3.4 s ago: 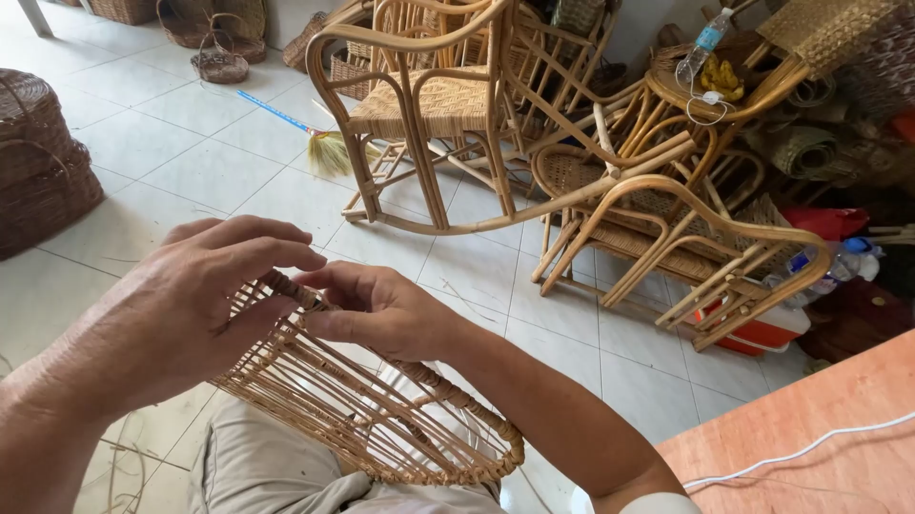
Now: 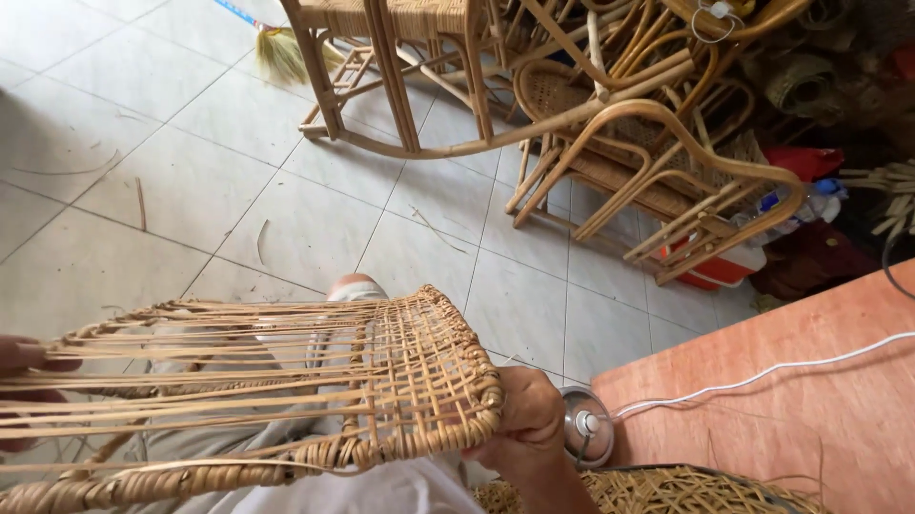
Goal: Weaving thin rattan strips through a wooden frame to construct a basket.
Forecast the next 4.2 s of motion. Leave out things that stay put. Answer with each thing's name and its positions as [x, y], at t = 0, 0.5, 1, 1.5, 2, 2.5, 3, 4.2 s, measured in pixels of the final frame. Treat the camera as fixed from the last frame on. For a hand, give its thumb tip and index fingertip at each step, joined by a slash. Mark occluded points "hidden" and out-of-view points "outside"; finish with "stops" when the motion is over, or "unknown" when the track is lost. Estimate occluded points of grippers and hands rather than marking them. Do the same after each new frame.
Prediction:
partly woven rattan basket frame: [265, 393] [268, 384] [251, 363] [244, 352] [253, 342] [259, 342] [255, 346] [256, 349]
right hand: [460, 453]/[465, 434] [490, 341]/[486, 342] [429, 330]/[393, 314] [379, 405]/[355, 375] [384, 389]/[360, 369] [388, 387]/[364, 369] [387, 394]/[361, 372] [398, 397]/[369, 365]

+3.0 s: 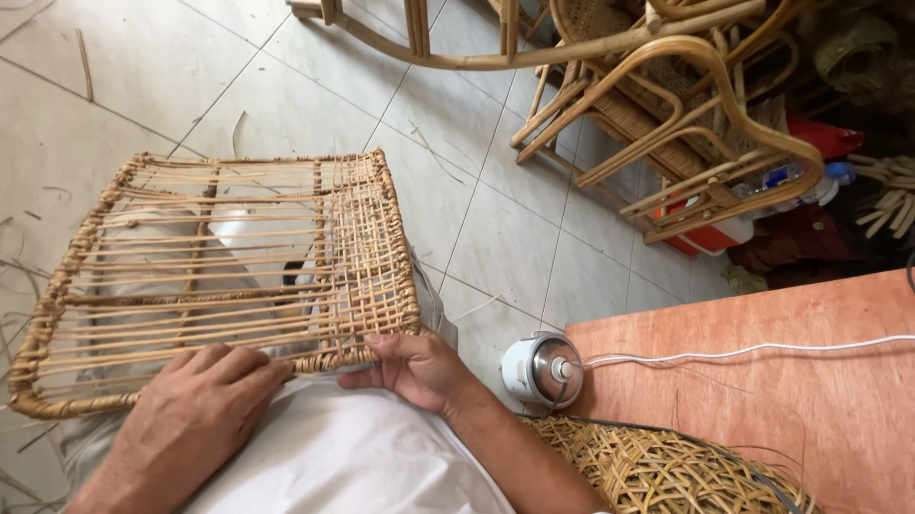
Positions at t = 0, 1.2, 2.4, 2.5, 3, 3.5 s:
partly woven rattan basket frame: [226, 271] [227, 275] [187, 253] [176, 245] [168, 90] [210, 257]
left hand: [277, 398]/[291, 365] [286, 420]/[297, 400] [229, 314]/[186, 323] [227, 285]/[174, 299] outside outside
right hand: [375, 346]/[347, 316] [386, 350]/[357, 309] [349, 321]/[397, 291] [347, 296]/[396, 218] outside [460, 23]/outside

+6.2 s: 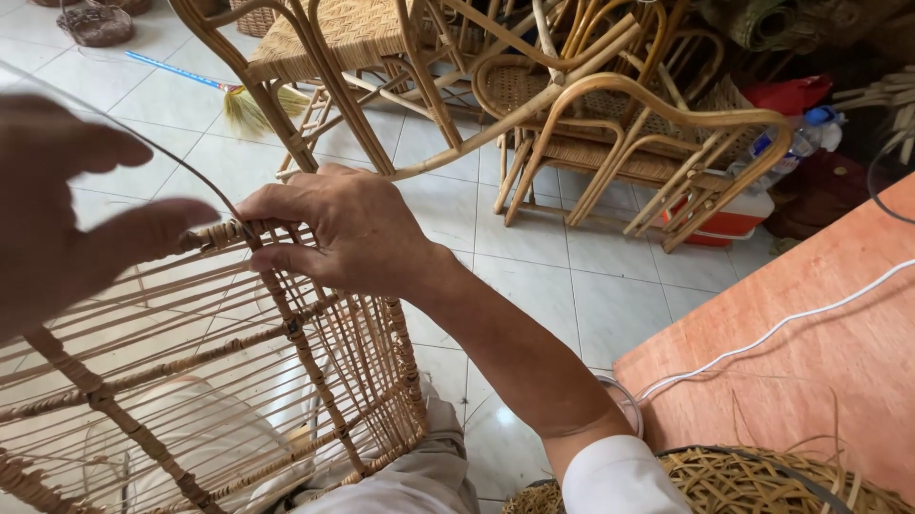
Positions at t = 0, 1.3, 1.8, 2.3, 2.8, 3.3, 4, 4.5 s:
partly woven rattan basket frame: [214, 371] [212, 343] [202, 342] [199, 348] [192, 346] [205, 347] [195, 352] [209, 348]
thin rattan strip: [164, 153] [161, 175] [117, 118] [149, 160] [313, 484] [337, 472] [201, 470] [161, 155]
left hand: [201, 227]/[137, 151] [226, 166]/[209, 181] [179, 151]/[168, 157] [200, 168]/[190, 177] [343, 418]/[337, 406] [337, 445]/[336, 431] [280, 414]/[261, 432] [206, 152]/[185, 160]
right hand: [250, 260]/[241, 218] [301, 204]/[257, 172] [236, 168]/[214, 132] [283, 293]/[322, 142] [289, 301]/[328, 156] [289, 294]/[353, 163] [286, 299]/[350, 171] [274, 320]/[355, 163]

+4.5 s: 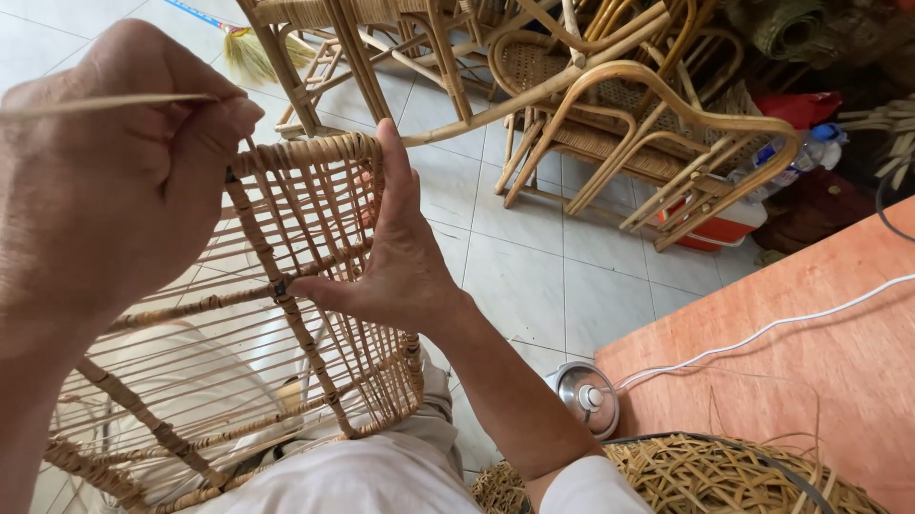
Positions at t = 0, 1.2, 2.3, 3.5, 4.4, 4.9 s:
partly woven rattan basket frame: [222, 314] [215, 321] [221, 329] [197, 341] [190, 348] [194, 339]
thin rattan strip: [179, 99] [132, 44] [155, 76] [224, 51] [229, 56] [237, 60]
left hand: [228, 100]/[205, 107] [232, 131]/[228, 141] [243, 152]/[246, 162] [259, 134]/[256, 159] [259, 137]/[256, 169] [277, 148]/[246, 185]
right hand: [289, 289]/[388, 128] [346, 217]/[321, 104] [326, 205]/[288, 168] [286, 224]/[299, 192] [297, 227]/[307, 201] [300, 234]/[305, 210]

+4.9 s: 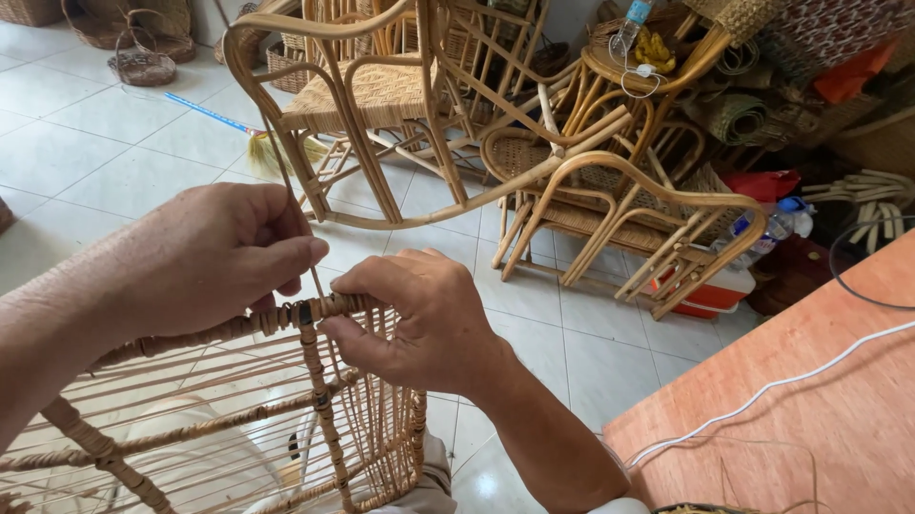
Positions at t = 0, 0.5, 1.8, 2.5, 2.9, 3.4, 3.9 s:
partly woven rattan basket frame: [243, 421] [244, 416] [257, 420] [260, 410] [260, 411] [257, 408] [250, 408]
thin rattan strip: [289, 186] [313, 207] [304, 207] [292, 210] [294, 203] [287, 202] [279, 194]
left hand: [315, 251]/[287, 282] [188, 200]/[318, 167] [259, 162]/[296, 157] [273, 183]/[283, 172] [268, 172]/[281, 165] [262, 164]/[278, 157] [245, 153]/[266, 140]
right hand: [335, 325]/[340, 305] [333, 320]/[341, 303] [329, 311]/[321, 288] [353, 301]/[316, 272] [348, 313]/[316, 274] [331, 286]/[313, 271] [338, 293]/[308, 278]

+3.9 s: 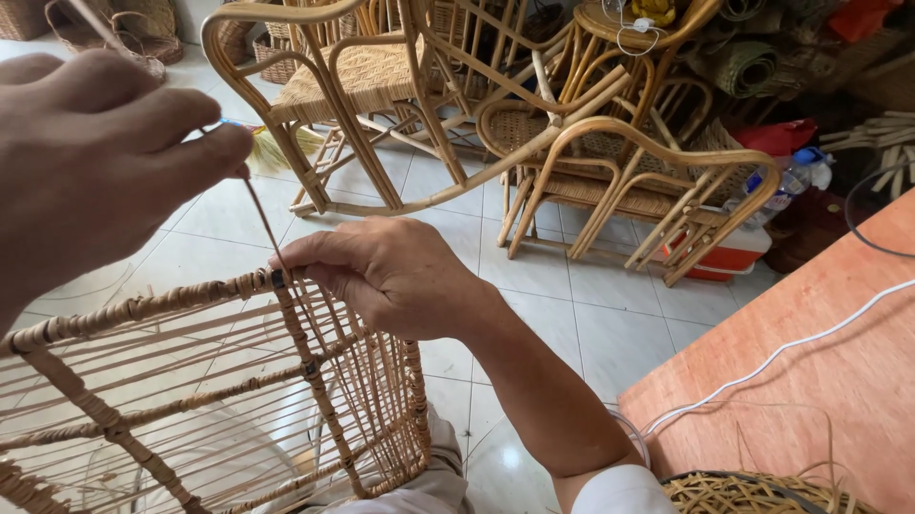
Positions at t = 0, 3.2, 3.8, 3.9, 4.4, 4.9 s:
thin rattan strip: [247, 183] [277, 201] [271, 147] [279, 167] [276, 156] [272, 150]
left hand: [210, 144]/[229, 129] [93, 79]/[122, 70] [297, 188]/[321, 166] [294, 218]/[318, 200] [273, 186]/[287, 175] [258, 165]/[272, 160]
right hand: [317, 278]/[283, 265] [300, 288]/[295, 274] [304, 292]/[317, 272] [306, 292]/[315, 268] [300, 290]/[316, 273] [301, 286]/[318, 272]

